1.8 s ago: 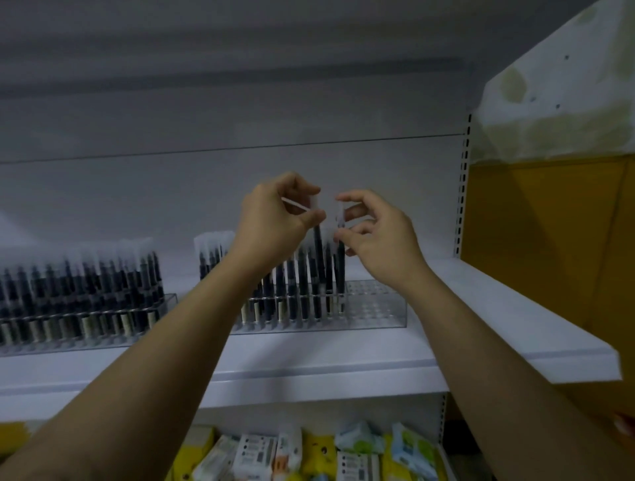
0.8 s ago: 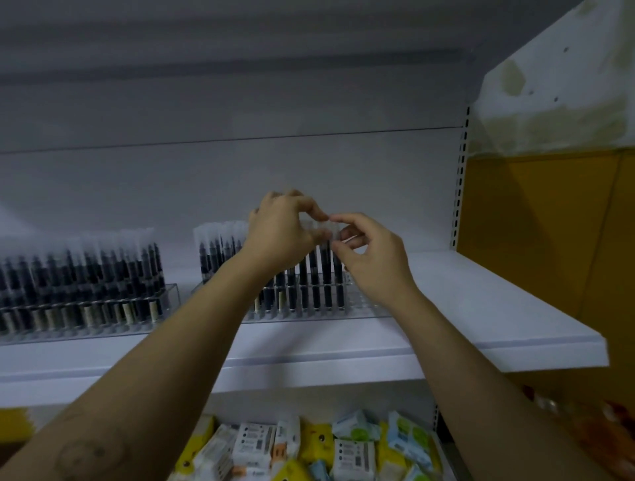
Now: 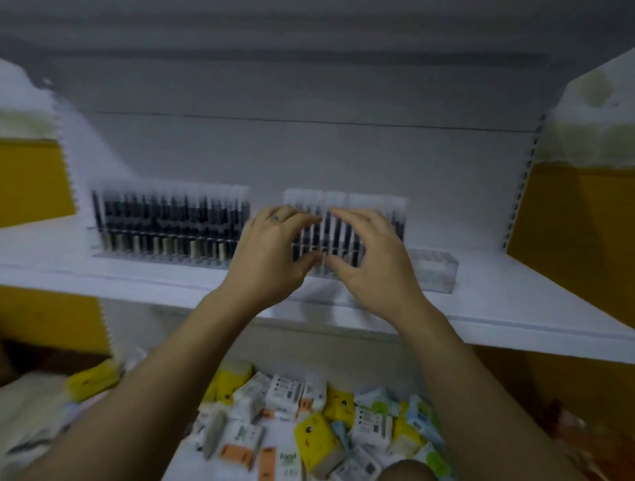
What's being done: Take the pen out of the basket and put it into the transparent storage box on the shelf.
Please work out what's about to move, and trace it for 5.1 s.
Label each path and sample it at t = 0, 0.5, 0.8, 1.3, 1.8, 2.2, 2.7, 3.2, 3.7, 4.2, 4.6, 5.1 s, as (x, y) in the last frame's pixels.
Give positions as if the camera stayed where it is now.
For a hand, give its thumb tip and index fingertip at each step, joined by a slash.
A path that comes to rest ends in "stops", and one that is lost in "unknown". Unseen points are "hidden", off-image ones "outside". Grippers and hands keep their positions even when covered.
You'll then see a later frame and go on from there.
black pen with clear cap: hidden hidden hidden hidden hidden hidden hidden hidden outside outside outside (244, 460)
black pen with clear cap: hidden hidden hidden hidden hidden hidden hidden hidden outside outside outside (254, 466)
left hand: (321, 252)/(318, 214) (202, 433)/(198, 391) outside/(194, 473) outside outside outside outside outside outside outside outside (249, 423)/(251, 395)
right hand: (327, 254)/(331, 207) (210, 447)/(210, 392) outside/(218, 471) outside outside outside unknown

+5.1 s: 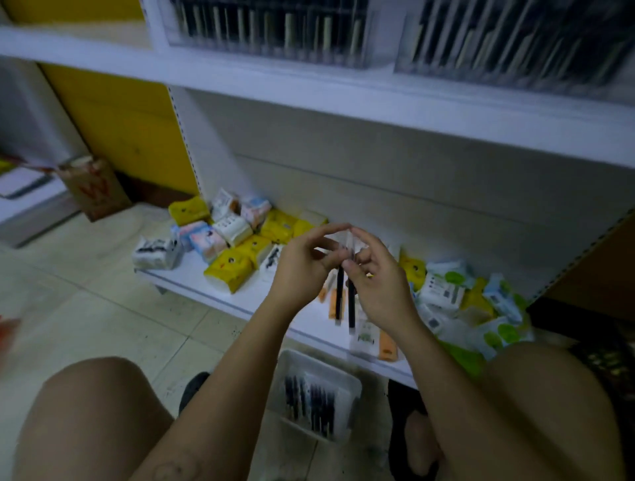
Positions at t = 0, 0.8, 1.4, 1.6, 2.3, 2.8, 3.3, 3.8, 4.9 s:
black pen with clear cap: (340, 281) (596, 34) outside outside outside outside outside hidden hidden
black pen with clear cap: (351, 288) (633, 41) outside outside outside outside outside hidden hidden
left hand: (346, 250)/(350, 224) outside outside outside outside outside outside outside (309, 310)/(299, 280)
right hand: (343, 256)/(348, 225) outside outside outside outside outside outside outside (312, 317)/(313, 283)

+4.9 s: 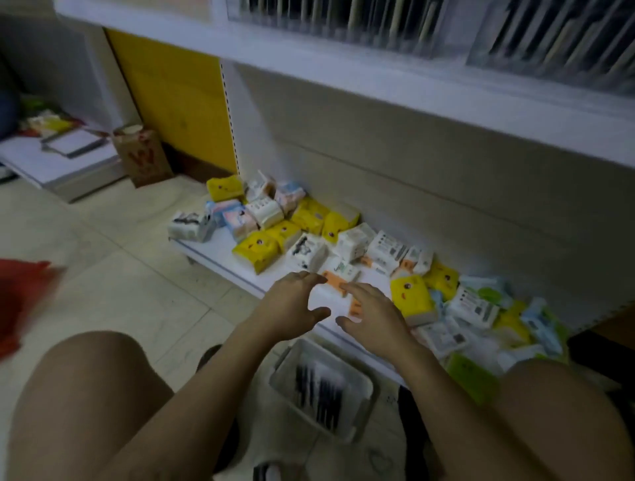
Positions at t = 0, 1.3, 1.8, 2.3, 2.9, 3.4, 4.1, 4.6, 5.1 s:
black pen with clear cap: hidden hidden hidden hidden (316, 388) (339, 379) (391, 282) (593, 155) outside
black pen with clear cap and cream end: hidden hidden hidden hidden (344, 373) (358, 350) (402, 289) outside outside
left hand: (333, 306)/(326, 274) (313, 389)/(311, 386) (327, 392)/(325, 398) (318, 391)/(322, 395) (320, 387)/(311, 358) (346, 348)/(343, 341) (405, 249)/(412, 223) (632, 113)/outside unknown
right hand: (335, 313)/(340, 279) (326, 393)/(324, 396) (324, 394)/(317, 398) (320, 394)/(318, 399) (338, 379)/(341, 367) (357, 347)/(351, 360) (404, 263)/(401, 249) outside unknown

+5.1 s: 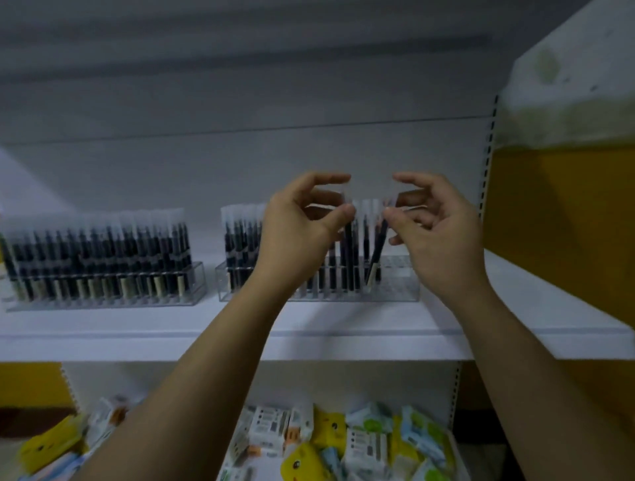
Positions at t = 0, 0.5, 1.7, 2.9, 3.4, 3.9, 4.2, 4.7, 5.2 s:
black pen with clear cap: (348, 238) (372, 199) (365, 243) hidden hidden hidden hidden hidden hidden
black pen with clear cap and cream end: (380, 243) (397, 204) (380, 246) hidden hidden hidden hidden hidden hidden
left hand: (353, 205)/(350, 177) (381, 166)/(377, 143) (375, 206)/(368, 198) (233, 326)/(225, 293) outside outside outside outside outside
right hand: (384, 208)/(392, 175) (401, 177)/(411, 151) (378, 236)/(378, 196) (236, 324)/(239, 271) outside outside outside outside outside

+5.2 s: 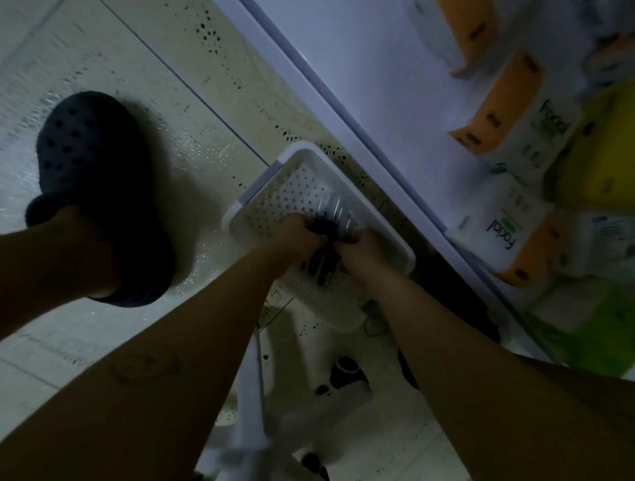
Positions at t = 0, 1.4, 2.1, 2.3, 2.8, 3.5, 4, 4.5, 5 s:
left hand: (323, 237)/(324, 230) (371, 298)/(363, 259) unknown
right hand: (335, 243)/(334, 240) (384, 298)/(391, 322) unknown

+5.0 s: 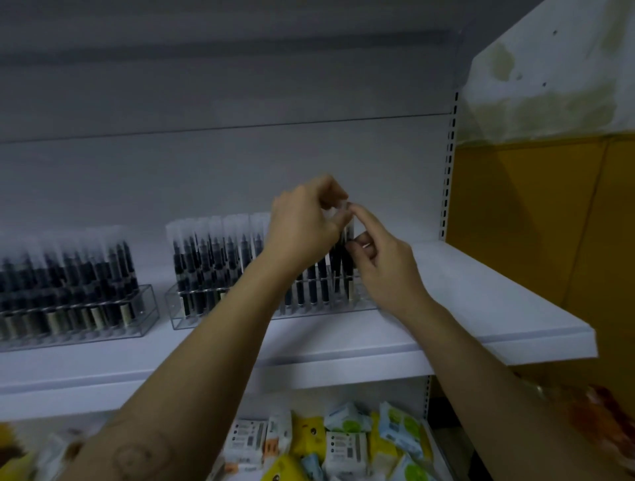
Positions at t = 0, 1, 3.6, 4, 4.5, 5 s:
left hand: (352, 207)/(347, 199) (329, 224)/(327, 194) outside outside outside outside
right hand: (350, 241)/(346, 199) (348, 250)/(356, 183) outside outside unknown

